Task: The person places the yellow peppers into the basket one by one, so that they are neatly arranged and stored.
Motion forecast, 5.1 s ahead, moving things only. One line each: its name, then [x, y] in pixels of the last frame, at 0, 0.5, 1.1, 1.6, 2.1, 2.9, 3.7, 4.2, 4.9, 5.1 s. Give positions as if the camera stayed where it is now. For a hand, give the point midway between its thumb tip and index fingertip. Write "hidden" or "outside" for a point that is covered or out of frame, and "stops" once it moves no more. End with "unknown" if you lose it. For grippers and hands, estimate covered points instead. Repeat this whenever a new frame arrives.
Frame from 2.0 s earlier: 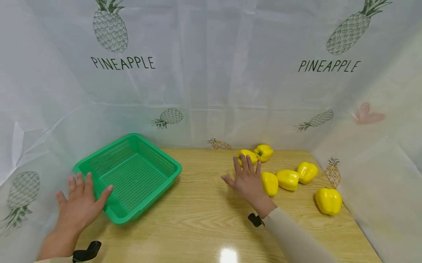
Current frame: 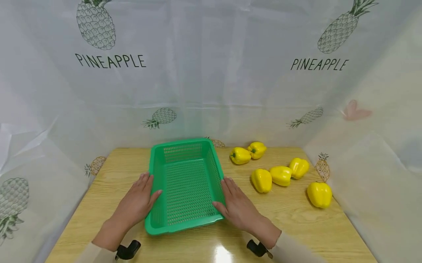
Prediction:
green plastic basket: [186, 188] [194, 190] stops
yellow bell pepper: [261, 180] [261, 180] [261, 180] [261, 180] [261, 180] [261, 180] [261, 180] [260, 179] [261, 172] [260, 170]
left hand: [154, 187] [162, 188] [160, 201] [159, 200] [159, 185] stops
right hand: [219, 194] [226, 202] unknown

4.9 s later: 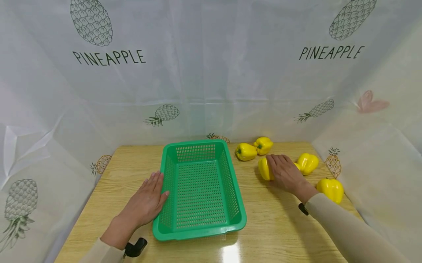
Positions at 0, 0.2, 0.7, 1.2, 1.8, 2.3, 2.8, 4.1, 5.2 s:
yellow bell pepper: [268, 169] [266, 167] [262, 160] [253, 155] [240, 149] [212, 140] [186, 148] [187, 166] [187, 168]
right hand: [271, 172] [269, 170] [263, 162] [255, 158] [241, 150] [214, 141] [186, 150] [185, 170] [184, 169]

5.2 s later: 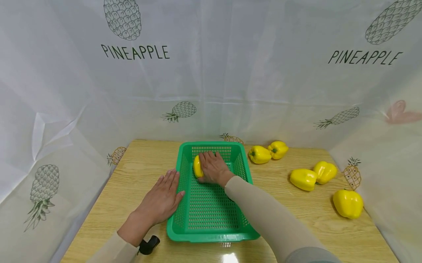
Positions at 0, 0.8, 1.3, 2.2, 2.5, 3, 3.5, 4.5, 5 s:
right hand: [198, 168] [198, 160] [230, 152] [305, 176] [304, 180] [294, 178] [297, 176] [300, 178] [299, 179]

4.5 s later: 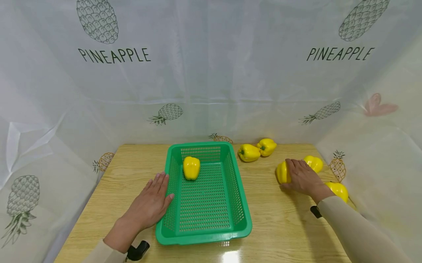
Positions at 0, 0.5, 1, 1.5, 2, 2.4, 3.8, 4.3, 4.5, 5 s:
yellow bell pepper: [286, 173] [286, 174] [286, 173] [287, 169] [282, 165] [277, 162] [247, 145] [217, 136] [209, 144] [209, 158]
right hand: [287, 175] [287, 175] [288, 176] [289, 172] [284, 170] [278, 167] [246, 146] [217, 137] [208, 147] [207, 160]

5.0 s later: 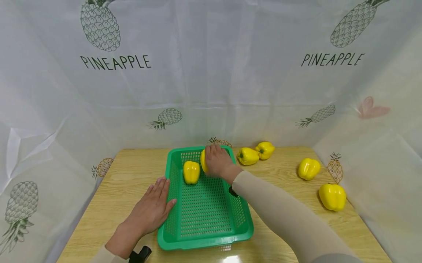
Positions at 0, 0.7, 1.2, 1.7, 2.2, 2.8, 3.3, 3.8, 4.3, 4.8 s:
yellow bell pepper: [208, 161] [210, 169] stops
right hand: [207, 163] [207, 171] [208, 174] [207, 175] [207, 174] [207, 174] [200, 166] [204, 152] [243, 146] [290, 168]

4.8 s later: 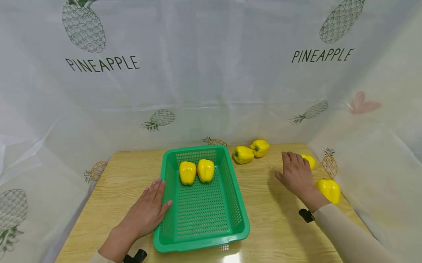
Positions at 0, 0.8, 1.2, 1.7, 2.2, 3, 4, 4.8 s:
yellow bell pepper: [328, 192] [328, 192] [325, 191] [326, 189] [323, 186] [311, 176] [264, 156] [202, 154]
right hand: [283, 165] [319, 191] [328, 195] [329, 192] [322, 187] [315, 178] [265, 157] [201, 156]

